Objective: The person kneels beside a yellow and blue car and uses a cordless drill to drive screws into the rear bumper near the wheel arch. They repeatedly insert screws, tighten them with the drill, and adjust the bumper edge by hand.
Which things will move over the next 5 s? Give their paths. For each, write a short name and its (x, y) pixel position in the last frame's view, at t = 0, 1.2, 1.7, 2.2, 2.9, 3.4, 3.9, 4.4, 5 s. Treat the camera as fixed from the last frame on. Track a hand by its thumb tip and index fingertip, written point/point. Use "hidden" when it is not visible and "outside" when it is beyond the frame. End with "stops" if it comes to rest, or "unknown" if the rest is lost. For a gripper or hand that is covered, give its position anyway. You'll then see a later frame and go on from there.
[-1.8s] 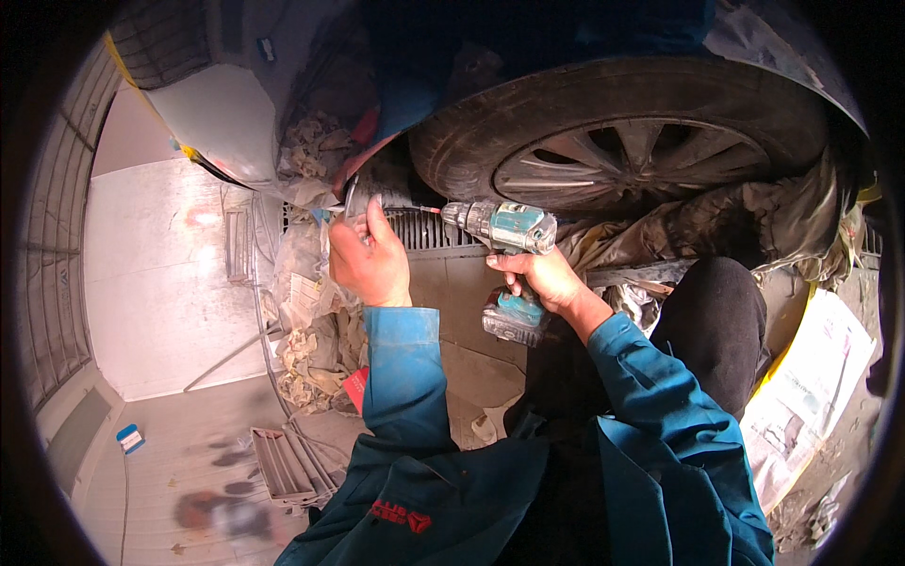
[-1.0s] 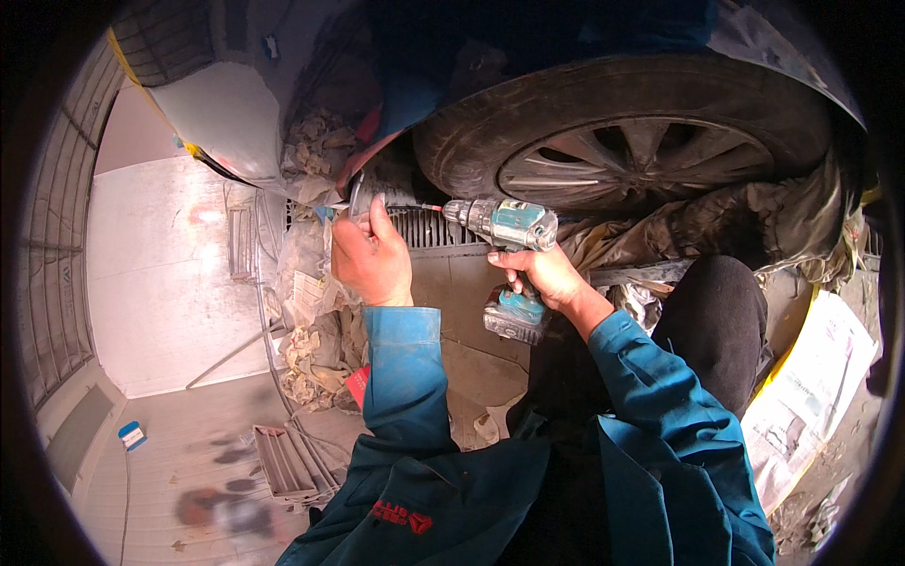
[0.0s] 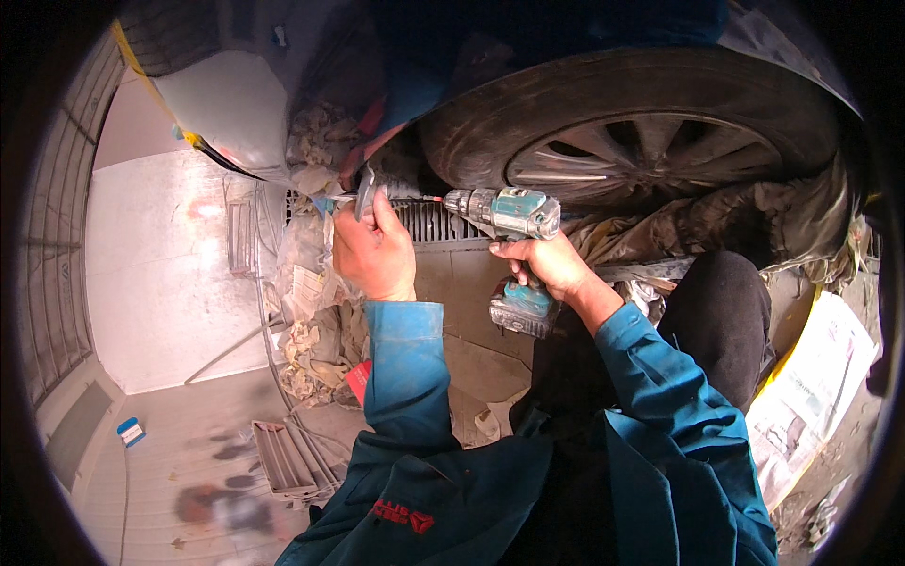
black plastic wheel arch liner: (368, 190) (375, 186) (376, 185) (378, 184) (376, 181) (380, 176) (389, 173) (405, 171) (407, 176)
left hand: (381, 193)/(370, 219) (383, 189)/(373, 219) (384, 187)/(372, 218) (386, 187)/(371, 216) (385, 186)/(373, 214) (390, 184)/(377, 212) (396, 184)/(380, 205) (396, 192)/(374, 198) (398, 210)/(413, 203)
right hand: (494, 252)/(501, 244) (492, 250)/(496, 241) (493, 251)/(496, 242) (492, 251)/(491, 237) (488, 251)/(491, 240) (486, 249)/(491, 241) (482, 247)/(486, 232) stops

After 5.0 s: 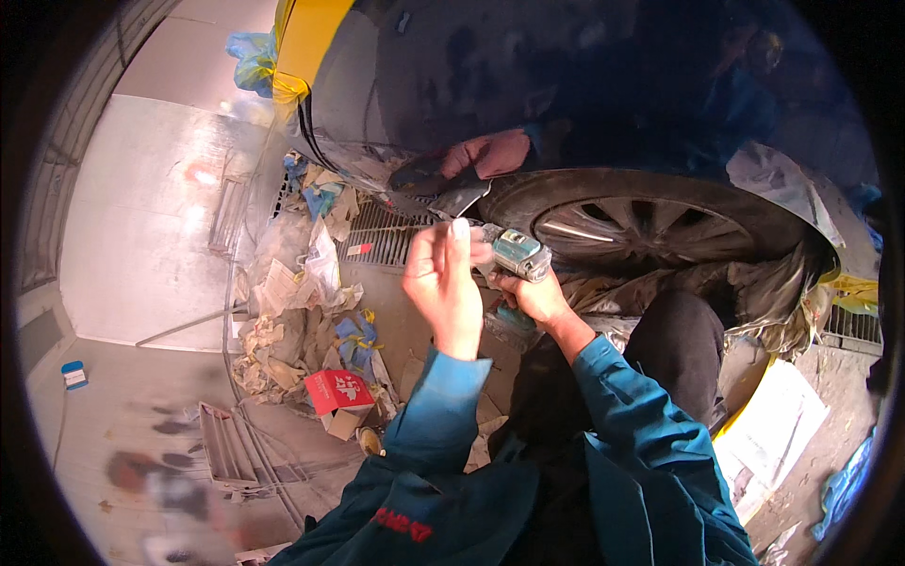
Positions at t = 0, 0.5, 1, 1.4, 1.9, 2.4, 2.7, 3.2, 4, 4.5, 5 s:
teal cordless drill: (519, 258) (536, 259) (546, 260) (557, 259) (557, 258) (484, 224) (490, 222) (488, 224) (568, 263) (575, 282) (574, 283)
black plastic wheel arch liner: (461, 198) (478, 190) (452, 194) (452, 202) (449, 205) (446, 207) (446, 208) (447, 208) (451, 213) (453, 214) (455, 204)
left hand: (447, 224)/(457, 223) (451, 201)/(469, 184) (457, 199)/(477, 164) (469, 221)/(457, 170) (463, 219)/(459, 171) (476, 216)/(455, 173) (476, 215)/(453, 175) (477, 214)/(454, 172) (469, 197)/(460, 192) (466, 190)/(462, 172) (483, 275)/(490, 255)
right hand: (495, 278)/(494, 265) (501, 274)/(498, 256) (503, 266)/(497, 252) (499, 266)/(501, 242) (504, 266)/(503, 246) (510, 263)/(505, 252) (524, 251)/(511, 243) (520, 255)/(512, 241) (525, 276)/(524, 254) (537, 295)/(536, 272) (557, 305)/(558, 289)

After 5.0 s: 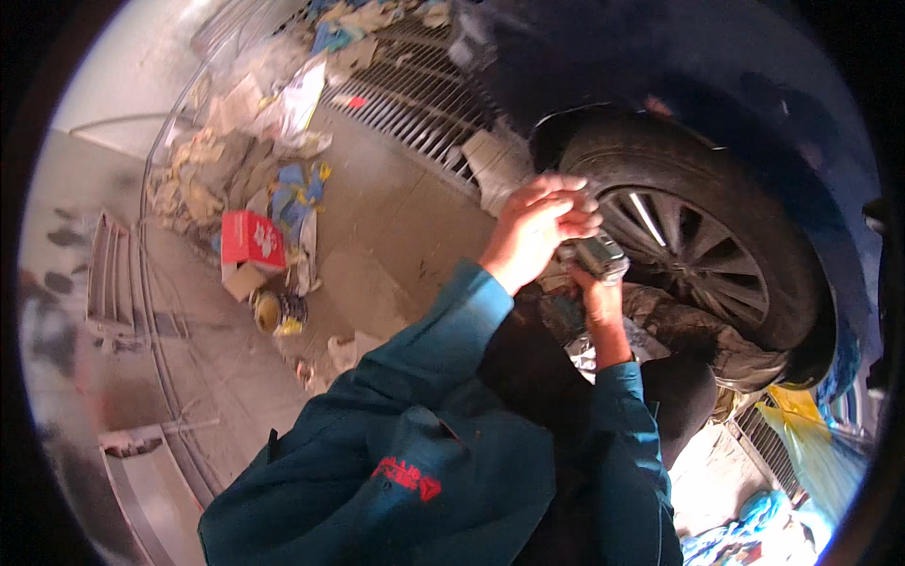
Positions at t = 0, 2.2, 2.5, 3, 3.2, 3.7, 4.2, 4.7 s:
teal cordless drill: (595, 256) (616, 287) (616, 286) (631, 252) (635, 236) (635, 227) (638, 227) (641, 222)
small metal screw: hidden (549, 190) (550, 189) (571, 147) (577, 129) (583, 116) stops
left hand: (552, 200)/(571, 187) (531, 179)/(543, 180) (535, 180)/(546, 180) (565, 138)/(569, 134) (572, 119)/(576, 114) (579, 109)/(583, 104) stops
right hand: (569, 266)/(575, 252) (587, 298)/(596, 269) (586, 298)/(596, 275) (600, 259)/(598, 252) (601, 237)/(597, 235) (601, 227)/(593, 222) (603, 224)/(598, 222) (609, 223)/(599, 219)

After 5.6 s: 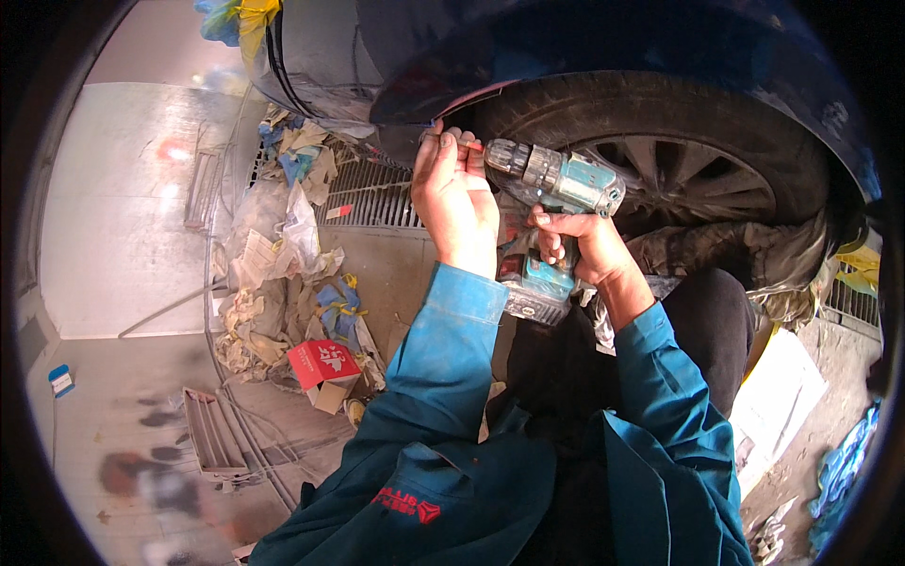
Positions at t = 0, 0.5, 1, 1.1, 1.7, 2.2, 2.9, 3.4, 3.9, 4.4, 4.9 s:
teal cordless drill: (573, 188) (572, 188) (571, 188) (572, 189) (569, 188) (565, 188) (557, 183) (554, 181) (549, 179) (546, 179) (552, 183)
left hand: (442, 138)/(438, 119) (443, 132)/(442, 118) (445, 127)/(442, 118) (442, 128)/(439, 118) (442, 126)/(440, 119) (439, 123)/(442, 117) (440, 124)/(448, 122) (437, 140)/(441, 117) (446, 143)/(443, 114) (443, 139)/(441, 110) (425, 144)/(443, 121)
right hand: (538, 218)/(533, 217) (537, 217)/(536, 217) (536, 219)/(534, 216) (536, 218)/(535, 217) (533, 216)/(533, 219) (528, 215)/(529, 216) (522, 211)/(523, 211) (516, 213)/(519, 211) (512, 212)/(514, 207) (510, 211)/(506, 199) (517, 213)/(514, 201)

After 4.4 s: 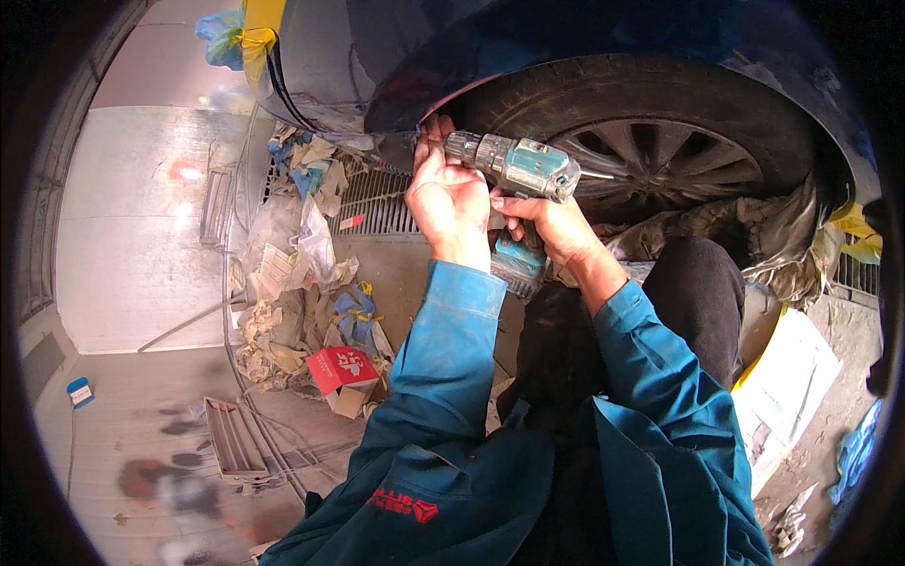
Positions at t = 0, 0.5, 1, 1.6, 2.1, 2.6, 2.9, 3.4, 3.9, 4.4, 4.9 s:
black plastic wheel arch liner: hidden (435, 120) (444, 114) (450, 108) (450, 108) (450, 108) (450, 108) (450, 108) (447, 109) (434, 111) (424, 117)
left hand: (431, 144)/(428, 118) (415, 150)/(430, 128) (414, 150)/(433, 130) (411, 151)/(427, 136) (411, 156)/(425, 135) (414, 153)/(427, 134) (414, 152)/(429, 134) (413, 152)/(428, 134) (410, 153)/(429, 133) stops
right hand: (496, 205)/(493, 194) (503, 207)/(500, 196) (510, 210)/(504, 195) (509, 211)/(507, 201) (512, 212)/(511, 204) (513, 210)/(515, 206) (514, 209)/(516, 207) (512, 209)/(515, 208) (508, 209)/(510, 207) (504, 212)/(503, 200) (501, 211)/(498, 196)

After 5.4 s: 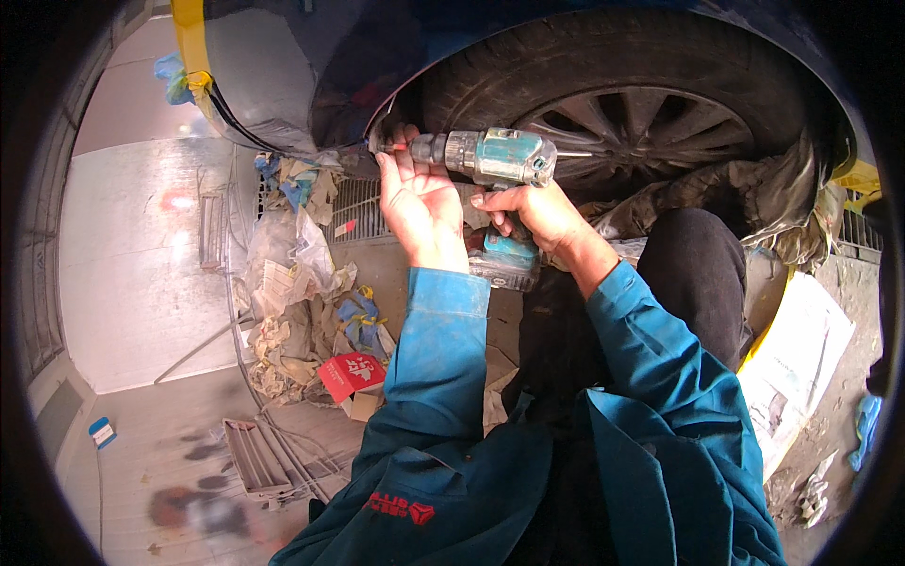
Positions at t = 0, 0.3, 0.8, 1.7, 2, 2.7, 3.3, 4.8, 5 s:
teal cordless drill: (505, 163) (502, 159) (498, 157) (539, 179) (546, 183) (545, 206) (535, 230) (546, 247) (603, 262)
black plastic wheel arch liner: (386, 122) (385, 123) (394, 116) (372, 144) (372, 152) (377, 131) (375, 99) (379, 109) (385, 112)
left hand: (371, 155)/(398, 135) (369, 155)/(394, 132) (373, 155)/(394, 133) (380, 127)/(403, 112) (378, 127)/(400, 117) (366, 129)/(373, 107) (384, 137)/(397, 138) (357, 135)/(370, 177) (360, 133)/(371, 172)
right hand: (476, 203)/(476, 197) (477, 205)/(477, 193) (474, 199)/(471, 185) (517, 220)/(508, 195) (527, 224)/(516, 202) (536, 247)/(519, 221) (538, 263)/(532, 236) (561, 262)/(571, 258) (590, 271)/(592, 253)

